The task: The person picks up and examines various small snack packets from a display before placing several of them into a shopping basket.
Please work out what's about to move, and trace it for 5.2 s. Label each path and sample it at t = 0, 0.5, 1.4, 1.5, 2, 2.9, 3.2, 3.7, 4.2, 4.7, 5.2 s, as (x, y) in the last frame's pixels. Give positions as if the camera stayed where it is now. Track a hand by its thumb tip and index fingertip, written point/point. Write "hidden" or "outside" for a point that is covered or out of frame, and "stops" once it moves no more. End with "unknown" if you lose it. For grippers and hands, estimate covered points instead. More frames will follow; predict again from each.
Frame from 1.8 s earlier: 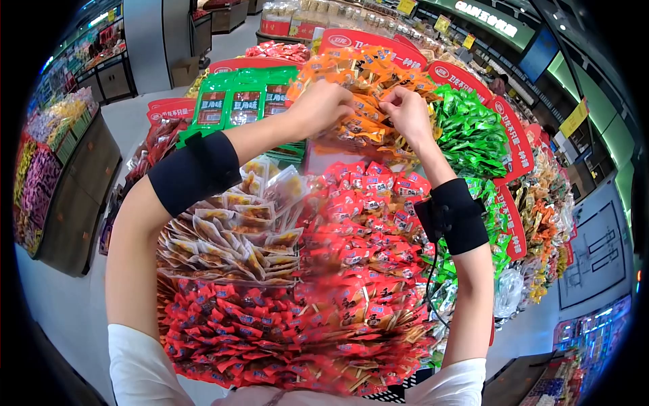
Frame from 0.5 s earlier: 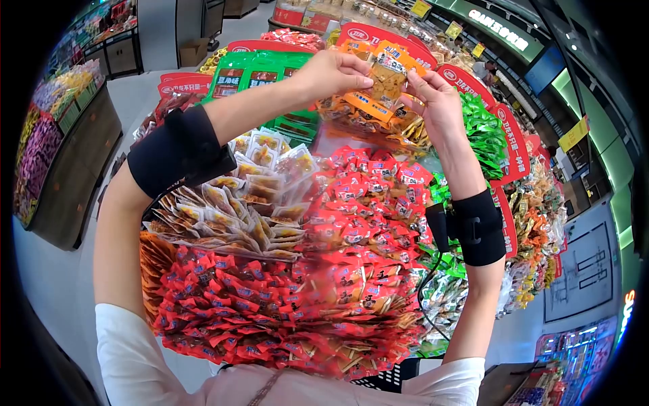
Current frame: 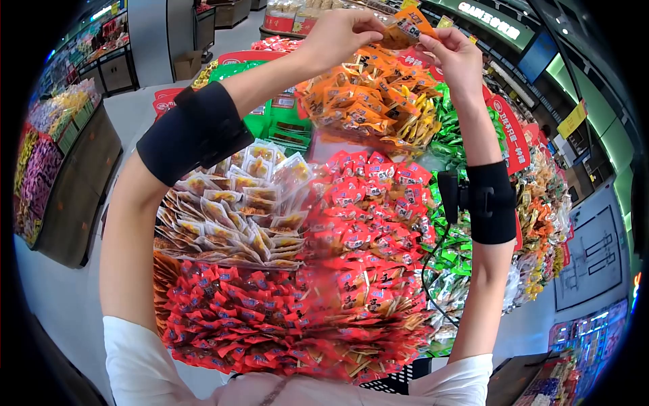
orange snack packet: (405, 28) (385, 56) (347, 59) (343, 60) (377, 55) (383, 49) (385, 41) (370, 60) (372, 59) hidden hidden
left hand: (381, 39)/(382, 27) (342, 91)/(345, 88) (331, 68)/(335, 64) (324, 60)/(328, 54) (345, 59)/(341, 48) (368, 49)/(365, 52) (368, 45)/(363, 46) (328, 62)/(323, 56) (321, 61)/(314, 56) (241, 98)/(242, 88) (225, 188)/(226, 174)
right hand: (423, 35)/(424, 34) (399, 54)/(402, 54) (357, 66)/(360, 59) (353, 77)/(358, 72) (388, 49)/(392, 49) (406, 44)/(398, 50) (400, 42)/(397, 45) (376, 68)/(384, 70) (372, 80)/(381, 81) (433, 131)/(432, 128) (407, 259)/(400, 250)

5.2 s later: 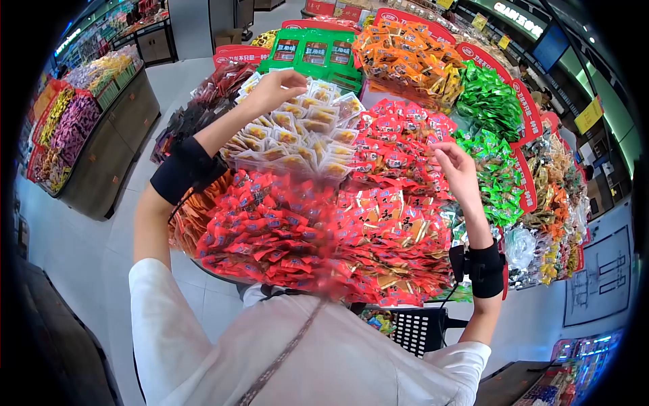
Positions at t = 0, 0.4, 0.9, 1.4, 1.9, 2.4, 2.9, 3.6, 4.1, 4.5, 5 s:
left hand: (304, 91)/(304, 84) (304, 143)/(310, 133) (302, 190)/(307, 181) (262, 222)/(266, 209) (234, 296)/(237, 285) (282, 328)/(288, 320) (380, 358)/(385, 353) (391, 344)/(396, 341) (388, 334)/(390, 331) stops
right hand: (438, 151)/(432, 147) (415, 188)/(412, 183) (389, 234)/(385, 227) (367, 275)/(365, 267) (318, 312)/(316, 305) (348, 354)/(347, 348) (406, 384)/(405, 380) (390, 387)/(388, 385) (384, 365)/(383, 363) (378, 360)/(375, 358) (379, 360)/(377, 358)

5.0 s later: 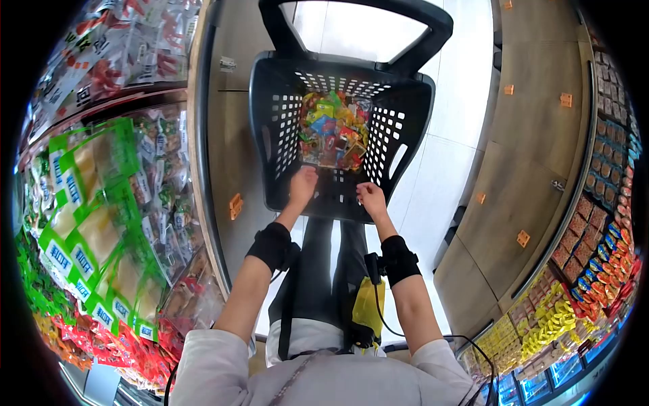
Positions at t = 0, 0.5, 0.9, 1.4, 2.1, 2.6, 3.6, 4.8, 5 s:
red and gold snack packet: hidden hidden hidden hidden (354, 155) (347, 132) outside outside outside
left hand: (313, 175)/(313, 170) (321, 171)/(319, 166) (335, 155)/(340, 149) (355, 151)/(361, 146) (356, 155)/(356, 153) (329, 137)/(328, 138) outside outside outside
right hand: (361, 187)/(357, 187) (362, 188)/(358, 187) (353, 179)/(350, 177) (352, 184)/(348, 178) (358, 190)/(355, 183) (376, 201)/(370, 197) outside outside outside

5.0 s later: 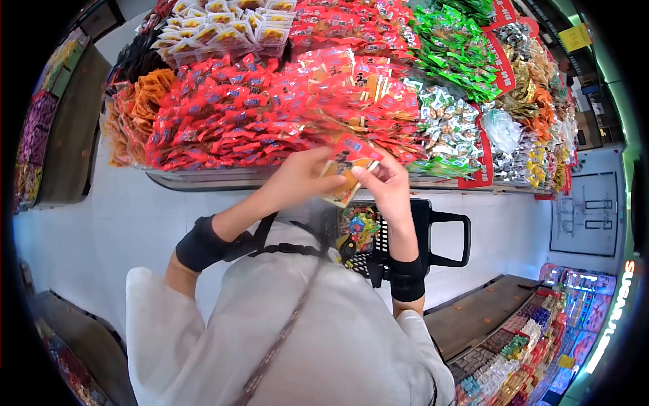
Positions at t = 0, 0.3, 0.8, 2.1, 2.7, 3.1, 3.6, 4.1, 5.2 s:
red and gold snack packet: (348, 170) (327, 160) (341, 154) (383, 67) (355, 75) (354, 80) (355, 88) hidden hidden
left hand: (339, 180)/(341, 162) (308, 174)/(310, 161) (328, 163)/(322, 155) (353, 88)/(356, 87) (346, 82)/(346, 78) (343, 83)/(345, 80) (313, 76)/(314, 73) (323, 83)/(322, 85) (299, 89)/(297, 84)
right hand: (357, 170)/(357, 149) (335, 159)/(336, 146) (358, 151)/(360, 147) (398, 63)/(401, 62) (358, 68)/(359, 67) (363, 78)/(364, 75) (374, 82)/(376, 79) (380, 91)/(380, 89) (393, 83)/(391, 78)

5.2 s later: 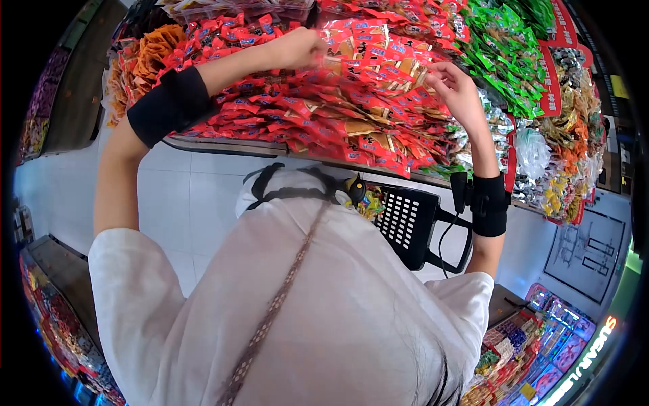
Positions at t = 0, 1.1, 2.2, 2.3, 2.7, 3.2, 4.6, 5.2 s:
left hand: (318, 62)/(317, 55) (335, 52)/(330, 45) (318, 71)/(316, 65) (326, 62)/(320, 57) (331, 70)/(325, 68) (324, 72)/(319, 69) (338, 107)/(340, 101) (349, 97)/(346, 93)
right hand: (431, 77)/(429, 69) (431, 78)/(429, 72) (444, 96)/(440, 87) (447, 99)/(443, 91) (442, 95)/(437, 88) (442, 98)/(436, 91) (458, 126)/(453, 118) (460, 131)/(455, 123)

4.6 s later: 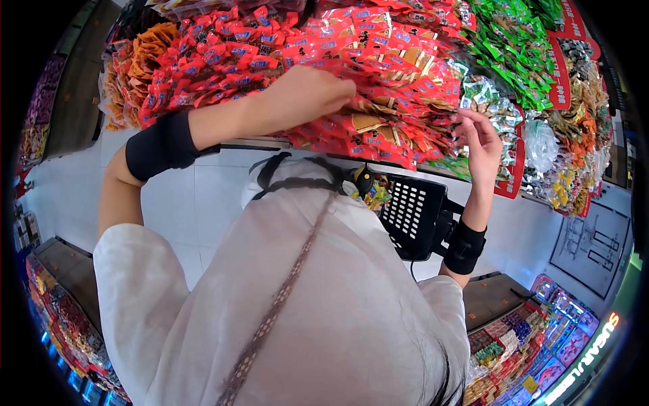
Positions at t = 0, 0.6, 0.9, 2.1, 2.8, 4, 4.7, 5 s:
left hand: (340, 101)/(341, 95) (351, 90)/(347, 86) (325, 115)/(328, 109) (323, 123)/(345, 115) (275, 57)/(281, 42) (229, 73)/(238, 52) (293, 96)/(305, 73) (356, 186)/(372, 161)
right hand: (466, 120)/(461, 111) (468, 125)/(463, 116) (469, 130)/(464, 121) (467, 92)/(461, 85) (466, 112)/(461, 101) (438, 147)/(407, 117) (464, 260)/(444, 222) (447, 289)/(438, 267)

